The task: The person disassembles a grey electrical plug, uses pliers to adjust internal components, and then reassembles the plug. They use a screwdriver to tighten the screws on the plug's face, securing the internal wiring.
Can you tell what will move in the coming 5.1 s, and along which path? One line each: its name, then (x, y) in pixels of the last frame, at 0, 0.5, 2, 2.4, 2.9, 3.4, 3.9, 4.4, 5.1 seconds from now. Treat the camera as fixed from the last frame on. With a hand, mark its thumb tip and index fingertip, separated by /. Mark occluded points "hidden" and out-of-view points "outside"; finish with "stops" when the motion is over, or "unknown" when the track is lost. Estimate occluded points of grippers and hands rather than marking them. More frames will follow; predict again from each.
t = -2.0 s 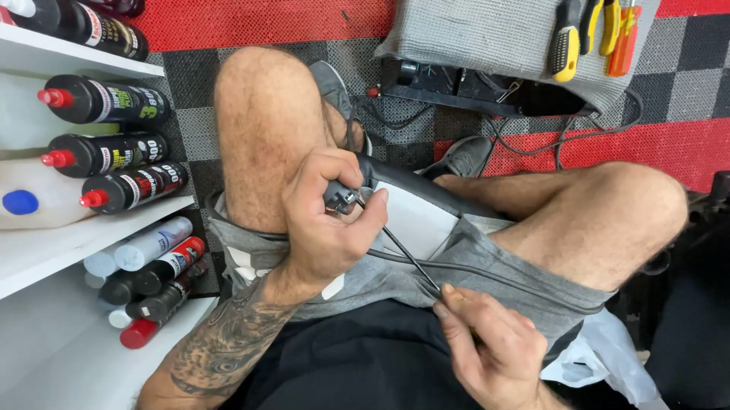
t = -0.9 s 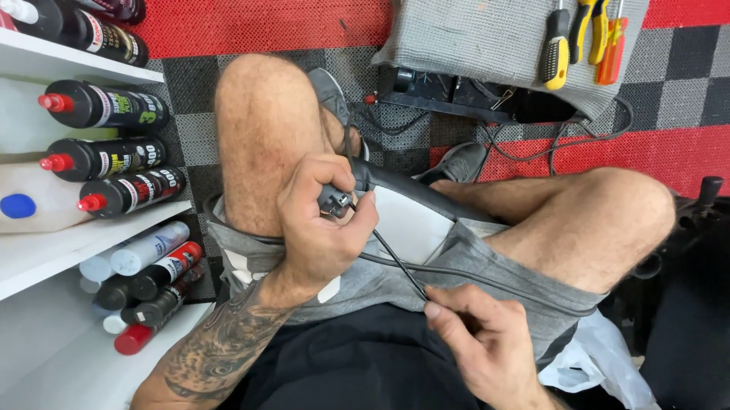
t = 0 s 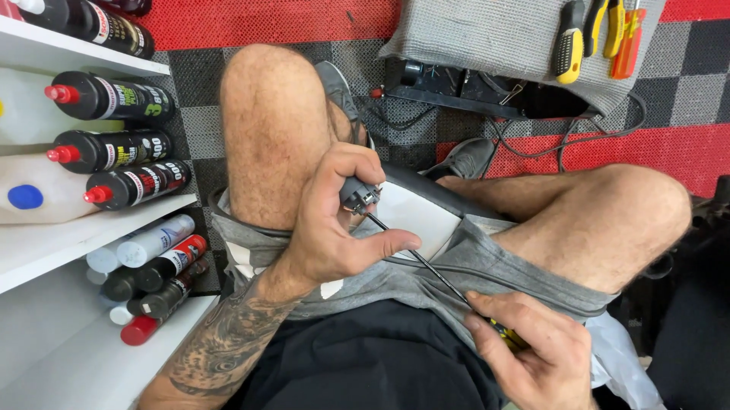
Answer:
grey socket plug insert: (359, 196) (356, 194) (344, 194) (339, 192) (366, 200) (358, 205) (361, 210) (356, 215) (353, 199)
thin screwdriver with small yellow handle: (452, 288) (444, 281) (431, 271) (423, 272) (479, 291) (460, 299) (446, 298) (440, 301) (460, 266)
dark power cable: (451, 268) (444, 265) (433, 265) (425, 264) (413, 263) (414, 258) (421, 255) (417, 251) (441, 267)
left hand: (417, 243)/(375, 181) (408, 219)/(370, 176) (377, 207)/(354, 178) (365, 202)/(347, 178) (362, 224)/(394, 166) (345, 233)/(382, 191) (392, 240)/(376, 195) (387, 242)/(369, 205) (389, 236)/(366, 183)
right hand: (469, 323)/(470, 302) (462, 298)/(471, 298) (450, 296)/(459, 285) (442, 302)/(448, 291) (508, 330)/(510, 308) (484, 333)/(488, 321) (479, 324)/(478, 316) (475, 335)/(465, 328) (517, 306)/(503, 296)

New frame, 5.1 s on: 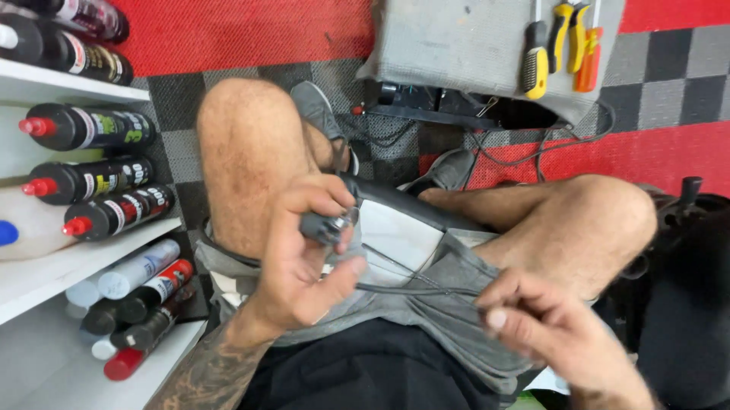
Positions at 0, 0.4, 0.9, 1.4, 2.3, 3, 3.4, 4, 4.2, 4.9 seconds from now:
grey socket plug insert: (323, 229) (360, 278) (364, 291) (393, 289) (387, 281) (412, 271) (437, 295) (415, 289) (416, 274) (515, 190)
thin screwdriver with small yellow handle: (436, 284) (501, 10) (489, 26) stops
yellow and black cutting pliers: (568, 28) (568, 28) (568, 28) (568, 28) (568, 28) (568, 28) (568, 28) (568, 28) (568, 28) (569, 7)
dark power cable: (411, 290) (395, 254) (367, 186) (258, 277) (260, 284) (254, 279) (364, 203) (342, 203) (346, 194) (434, 235)
left hand: (360, 262)/(334, 213) (369, 330)/(381, 259) (374, 339)/(383, 278) (406, 341)/(419, 271) (389, 333)/(407, 264) (425, 314)/(421, 242) (440, 332)/(468, 264) (414, 317)/(418, 272) (421, 298)/(414, 258) (489, 224)/(550, 150)
right hand: (493, 319)/(480, 310) (501, 56)/(498, 23) (472, 281)/(505, 244) (452, 326)/(424, 296) (427, 316)/(436, 290) (448, 290)/(446, 288) (491, 312)/(485, 303) (430, 301)/(446, 297) (441, 272)/(446, 269) (542, 44)/(585, 23)

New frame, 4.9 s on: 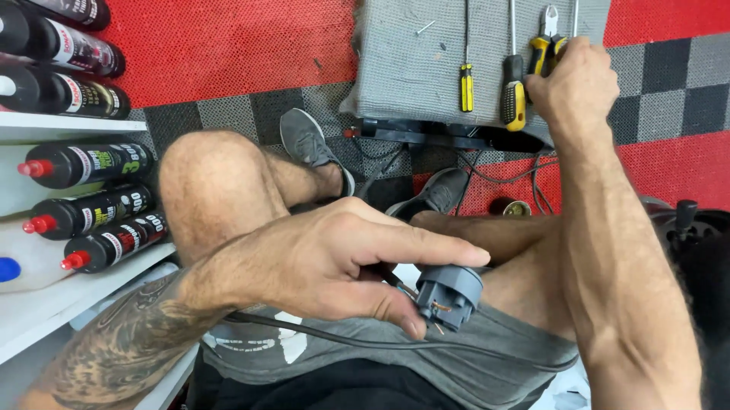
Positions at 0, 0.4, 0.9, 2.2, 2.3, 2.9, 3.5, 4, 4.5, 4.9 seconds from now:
grey socket plug insert: (448, 295) (444, 304) (421, 91) (398, 59) (391, 58) (393, 70) (408, 48) stops
yellow and black cutting pliers: (547, 46) (552, 50) (479, 145) (431, 124) (427, 121) (427, 113) (445, 103) (443, 106) (439, 105) (437, 104)
dark power cable: (365, 343) (358, 330) (391, 343) (384, 343) (385, 347) (386, 348) (391, 360) stops
left hand: (422, 329)/(483, 254) (414, 338)/(481, 263) (429, 122)/(438, 61) (396, 92)/(418, 70) (387, 87)/(409, 72) (393, 85)/(413, 51) (430, 88)/(433, 35) (422, 85)/(442, 37) (415, 85)/(440, 37) (418, 80)/(440, 33)
right hand: (524, 79)/(567, 58) (531, 76)/(573, 59) (444, 209)/(468, 151) (429, 156)/(425, 136) (416, 158)/(418, 144) (407, 133)/(405, 139) (438, 135)/(433, 88) (438, 129)/(435, 95) (432, 126)/(434, 112) (415, 123)/(415, 105)

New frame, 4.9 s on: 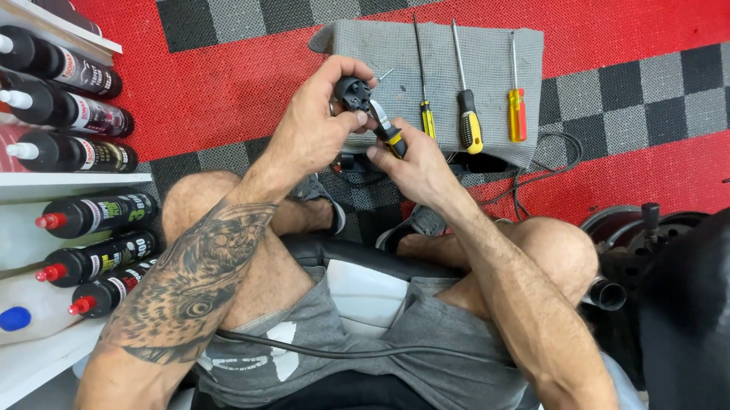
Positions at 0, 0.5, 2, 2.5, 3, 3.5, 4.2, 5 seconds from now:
grey socket plug insert: (354, 95) (341, 91) (250, 197) (202, 356) hidden hidden hidden (302, 345)
grey plug housing with orange ring: hidden hidden hidden (340, 349) (389, 169) (351, 188) hidden hidden
yellow and black cutting pliers: (390, 134) (397, 124) (477, 91) stops
dark power cable: (359, 354) (358, 360) outside outside (252, 343) (242, 294) outside outside
left hand: (362, 116)/(372, 80) (348, 114)/(355, 77) (236, 221)/(270, 163) (166, 404)/(206, 309) unknown
right hand: (371, 151)/(370, 136) (379, 144)/(385, 138) (428, 370)/(424, 354) (412, 265)/(435, 232) (398, 194)/(401, 193) (394, 197)/(376, 182) (303, 351)/(299, 256) (377, 369)/(373, 281)

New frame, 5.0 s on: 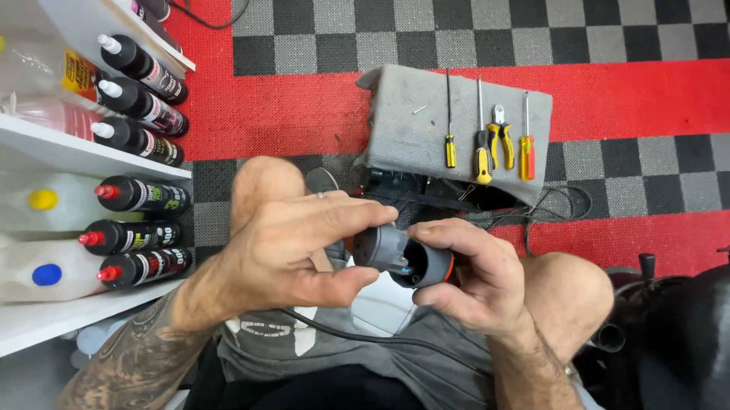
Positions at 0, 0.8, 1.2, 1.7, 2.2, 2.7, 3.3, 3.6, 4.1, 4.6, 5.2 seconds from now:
grey socket plug insert: (381, 247) (393, 270) (395, 269) (388, 263) (387, 266) (389, 263) (388, 266) (388, 271) (385, 271) (381, 265) (379, 262)
grey plug housing with orange ring: (427, 264) (414, 250) (419, 252) (410, 245) (417, 249) (414, 246) (408, 241) (413, 245) (420, 252) (418, 249) (414, 261)
dark power cable: (371, 338) (391, 329) (392, 328) (389, 332) stops
left hand: (372, 277)/(383, 208) (374, 275)/(411, 244) (373, 273)/(413, 245) (372, 281)/(404, 230) (375, 292)/(403, 233) (379, 293)/(404, 228) (374, 273)/(399, 236) (370, 272)/(398, 247) (370, 284)/(395, 242) (377, 282)/(393, 233) (376, 286)/(392, 231)
right hand: (424, 299)/(425, 231) (439, 299)/(431, 240) (435, 299)/(431, 240) (435, 293)/(433, 237) (436, 295)/(433, 241) (437, 291)/(432, 238) (434, 285)/(431, 238) (429, 294)/(434, 240) (425, 300)/(427, 247) (423, 301)/(421, 238) (402, 286)/(420, 227)

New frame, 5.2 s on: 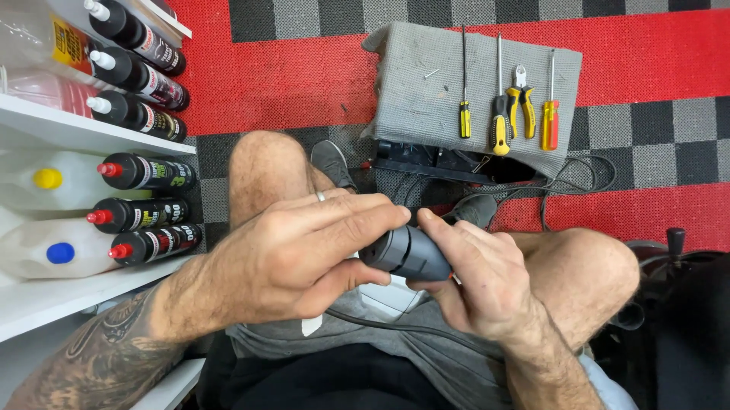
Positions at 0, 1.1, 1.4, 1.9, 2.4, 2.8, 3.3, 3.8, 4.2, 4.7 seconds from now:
grey socket plug insert: (386, 248) (372, 97) (428, 35) (404, 87) (429, 108) (429, 108) (417, 79) (406, 70) stops
grey plug housing with orange ring: (424, 256) (372, 139) (419, 45) (385, 93) (410, 109) (414, 113) (402, 87) (392, 77) stops
large screwdriver with black and yellow grip: (500, 107) (500, 107) (500, 107) (500, 107) (500, 107) (500, 107) (499, 92) outside (656, 63) (632, 45)
small silver screw: (430, 74) (430, 74) (451, 53) (488, 16) (443, 92) (440, 89) (429, 69) (410, 54) stops
dark power cable: (394, 327) (379, 313) (346, 304) (314, 250) (279, 190) (279, 219) (295, 233) (270, 241) (284, 246) (282, 248)
left hand: (382, 276)/(399, 215) (384, 87)/(403, 96) (458, 42)/(455, 41) (427, 103)/(430, 77) (453, 127)/(449, 96) (455, 124)/(441, 97) (452, 115)/(429, 78) (448, 108)/(415, 63) (453, 100)/(416, 63) (454, 94)/(418, 63)
right hand: (411, 272)/(431, 209) (484, 125)/(496, 101) (450, 81)/(448, 71) (510, 43)/(508, 32) (458, 116)/(458, 102) (441, 111)/(449, 104) (489, 129)/(524, 107) outside outside outside/(719, 19)

